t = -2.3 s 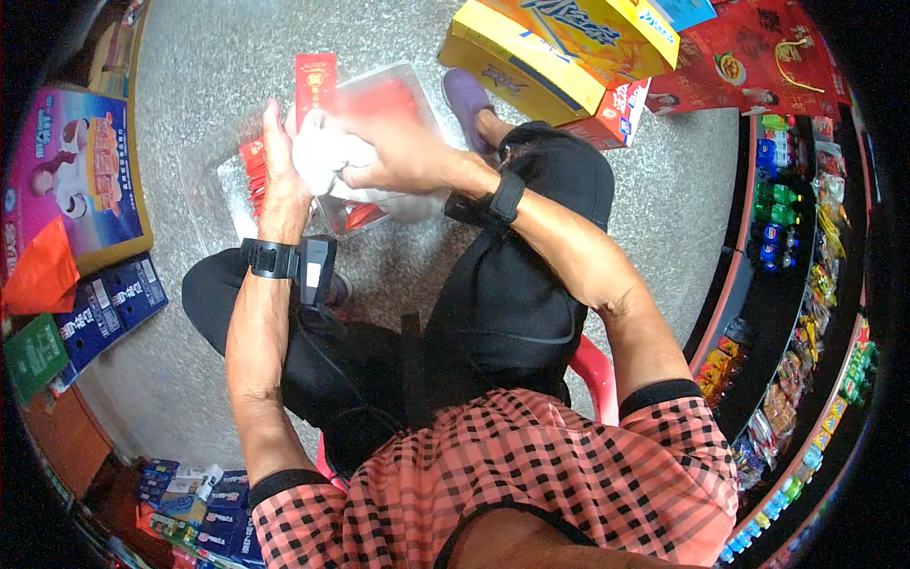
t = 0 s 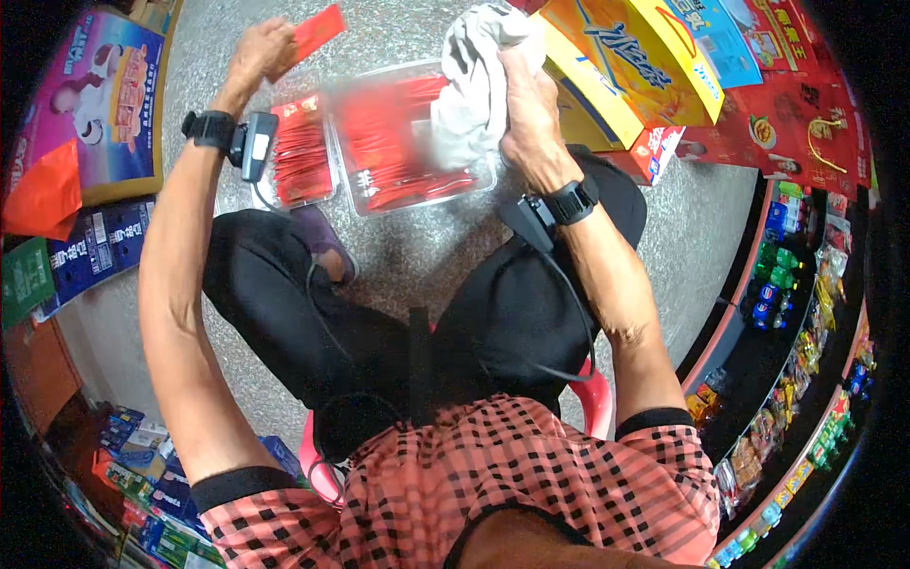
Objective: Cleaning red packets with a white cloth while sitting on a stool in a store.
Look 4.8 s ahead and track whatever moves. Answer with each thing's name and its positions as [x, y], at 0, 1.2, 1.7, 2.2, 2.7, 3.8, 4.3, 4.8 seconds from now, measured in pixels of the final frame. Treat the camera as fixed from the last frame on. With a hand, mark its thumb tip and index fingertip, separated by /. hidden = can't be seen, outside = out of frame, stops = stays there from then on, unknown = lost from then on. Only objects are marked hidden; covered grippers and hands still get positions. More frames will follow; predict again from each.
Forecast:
white cloth: [476, 85] [525, 147] [523, 121] [514, 103] [507, 107] [396, 105] [488, 56] [383, 117]
red packet: [306, 40] [297, 117] [303, 112] hidden hidden hidden hidden hidden
red packet: hidden hidden hidden hidden hidden [391, 61] [424, 102] [379, 65]
left hand: [292, 28]/[294, 38] [307, 125]/[306, 122] [302, 120]/[298, 116] [390, 136]/[388, 131] [399, 157]/[395, 153] [372, 69]/[398, 61] [406, 86]/[438, 93] [357, 68]/[390, 64]
right hand: [504, 47]/[489, 41] [575, 123]/[538, 111] [579, 89]/[535, 73] [564, 63]/[538, 52] [549, 64]/[528, 59] [417, 115]/[427, 88] [499, 39]/[513, 38] [399, 136]/[403, 108]

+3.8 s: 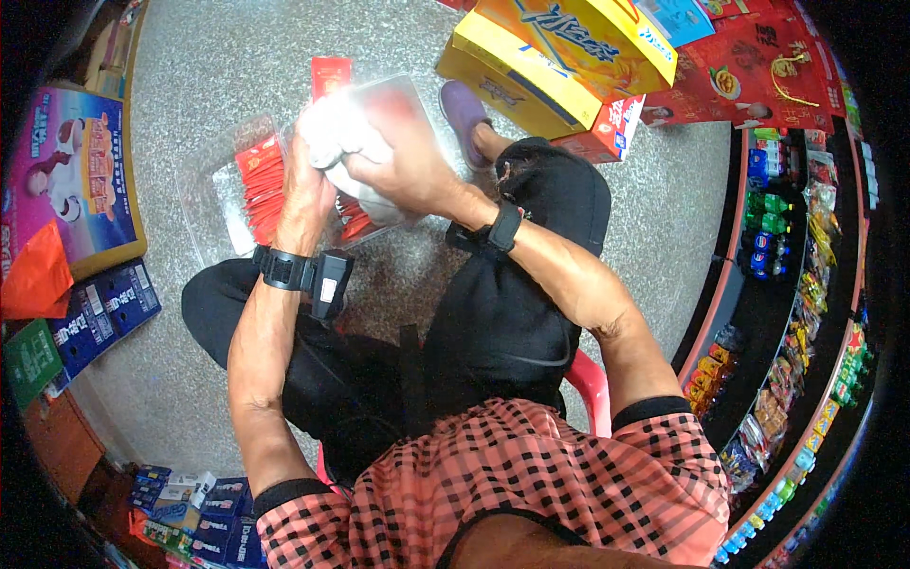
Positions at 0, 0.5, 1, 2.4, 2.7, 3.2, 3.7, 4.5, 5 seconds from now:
white cloth: [341, 138] [425, 67] [332, 151] [386, 97] [421, 77] [337, 149] [358, 160] [378, 202] [400, 240]
red packet: [331, 92] [371, 127] [321, 98] [353, 138] [368, 120] [317, 99] [301, 108] [252, 153] [260, 155]
left hand: [314, 105]/[339, 90] [350, 115]/[383, 115] [300, 106]/[333, 94] [342, 110]/[366, 109] [351, 111]/[384, 115] [299, 108]/[333, 97] [294, 101]/[310, 94] [246, 162]/[243, 157] [262, 157]/[264, 149]
right hand: [363, 143]/[369, 113] [432, 47]/[447, 42] [351, 167]/[351, 138] [388, 79]/[400, 67] [431, 46]/[440, 37] [350, 163]/[352, 132] [382, 169]/[390, 140] [425, 220]/[405, 169] [458, 259]/[433, 215]

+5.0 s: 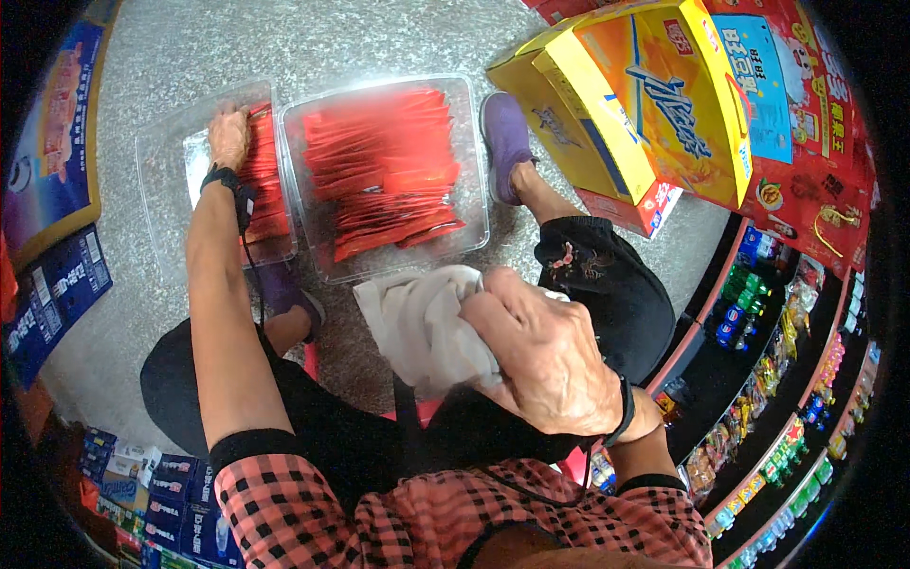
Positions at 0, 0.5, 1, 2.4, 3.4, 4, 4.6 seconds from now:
white cloth: [429, 327] [426, 267] [569, 182] [458, 149] [370, 173] [498, 113] [441, 89]
red packet: hidden hidden hidden [352, 104] [330, 89] [404, 149] [394, 166]
left hand: [246, 116]/[250, 106] [245, 108]/[240, 101] [337, 117]/[331, 119] [342, 105]/[345, 106] [304, 79]/[390, 94] [392, 118]/[429, 130] [384, 111]/[411, 100]
right hand: [492, 359]/[482, 314] [475, 303]/[481, 239] [660, 145]/[630, 116] [479, 120]/[468, 112] [383, 213]/[393, 157] [535, 79]/[533, 60] [449, 115]/[481, 82]

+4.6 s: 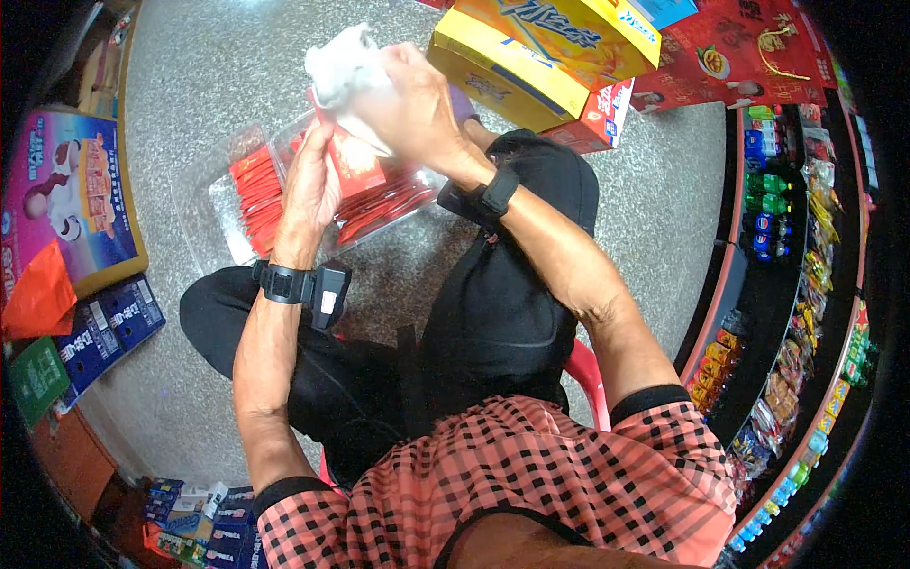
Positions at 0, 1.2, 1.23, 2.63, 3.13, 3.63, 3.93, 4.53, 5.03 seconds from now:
white cloth: [353, 83] [355, 125] [363, 111] [384, 202] [400, 219] [421, 252] [423, 258] [373, 154] [393, 114]
red packet: [351, 149] [328, 149] [330, 149] [293, 129] [248, 181] [251, 183] [258, 173] hidden hidden
left hand: [330, 113]/[350, 103] [293, 102]/[340, 95] [297, 103]/[345, 98] [288, 119]/[299, 115] [246, 178]/[248, 181] [251, 179]/[257, 179] [258, 168]/[264, 168] [234, 140]/[241, 144] [351, 177]/[349, 165]
right hand: [364, 96]/[378, 68] [361, 117]/[361, 101] [370, 100]/[369, 86] [403, 202]/[403, 177] [418, 222]/[417, 200] [448, 249]/[439, 235] [462, 263]/[437, 237] [405, 175]/[402, 139] [409, 108]/[399, 93]

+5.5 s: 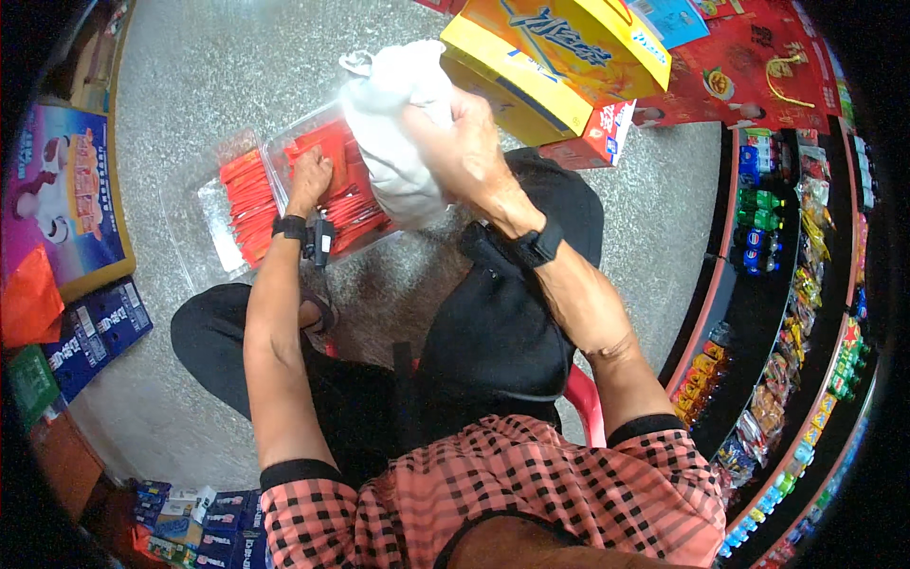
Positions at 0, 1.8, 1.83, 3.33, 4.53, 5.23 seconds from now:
white cloth: [395, 125] [340, 198] [344, 191] [363, 122] [396, 104] [332, 176]
red packet: [313, 144] [316, 129] [321, 126] [337, 164] [345, 141] [311, 125]
left hand: [334, 155]/[330, 154] [300, 128]/[341, 128] [299, 127]/[339, 126] [317, 128]/[337, 115] [325, 128]/[352, 117] [301, 132]/[331, 123]
right hand: [414, 112]/[405, 94] [363, 210]/[359, 189] [362, 195]/[361, 174] [364, 124]/[387, 99] [397, 72]/[406, 63] [352, 198]/[356, 176]

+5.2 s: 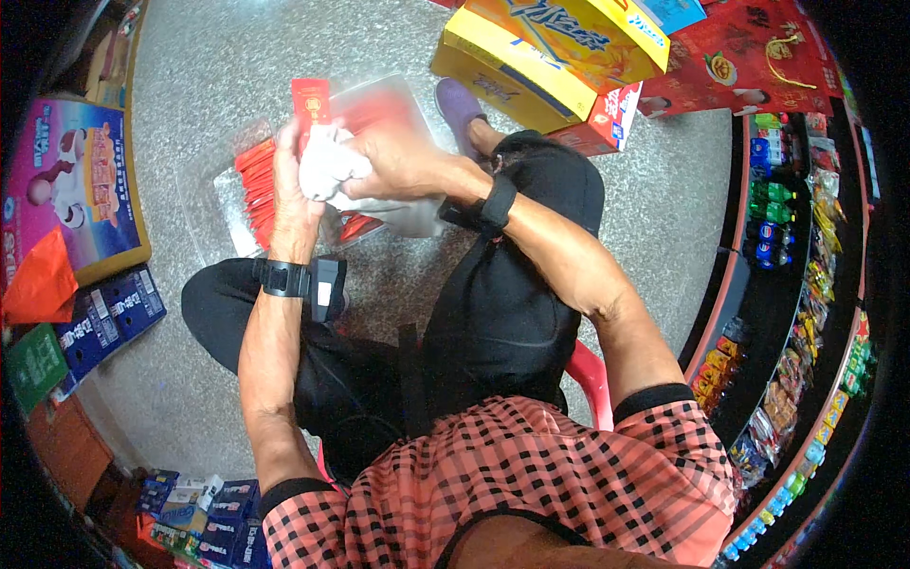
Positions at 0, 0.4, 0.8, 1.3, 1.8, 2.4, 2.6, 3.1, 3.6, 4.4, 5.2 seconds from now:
white cloth: [334, 164] [380, 96] [398, 89] [398, 98] [403, 133] [437, 148] [441, 155] [438, 149] [447, 97] [447, 99] [404, 112]
red packet: [313, 117] [352, 141] [355, 114] [214, 142] [249, 189] [259, 165] [263, 165] [261, 160] hidden hidden hidden
left hand: [303, 123]/[333, 114] [355, 128]/[364, 116] [348, 126]/[351, 111] [227, 141]/[228, 140] [254, 184]/[256, 184] [259, 169]/[263, 168] [264, 165]/[268, 162] [259, 168]/[266, 165] [272, 107]/[280, 109] [401, 164]/[398, 163] [328, 95]/[335, 89]
right hand: [353, 184]/[358, 163] [384, 99]/[399, 85] [414, 48]/[417, 51] [411, 59]/[412, 61] [418, 110]/[410, 103] [451, 131]/[445, 120] [457, 142]/[454, 125] [452, 131]/[447, 111] [490, 34]/[474, 38] [496, 41]/[477, 35] [416, 62]/[410, 70]

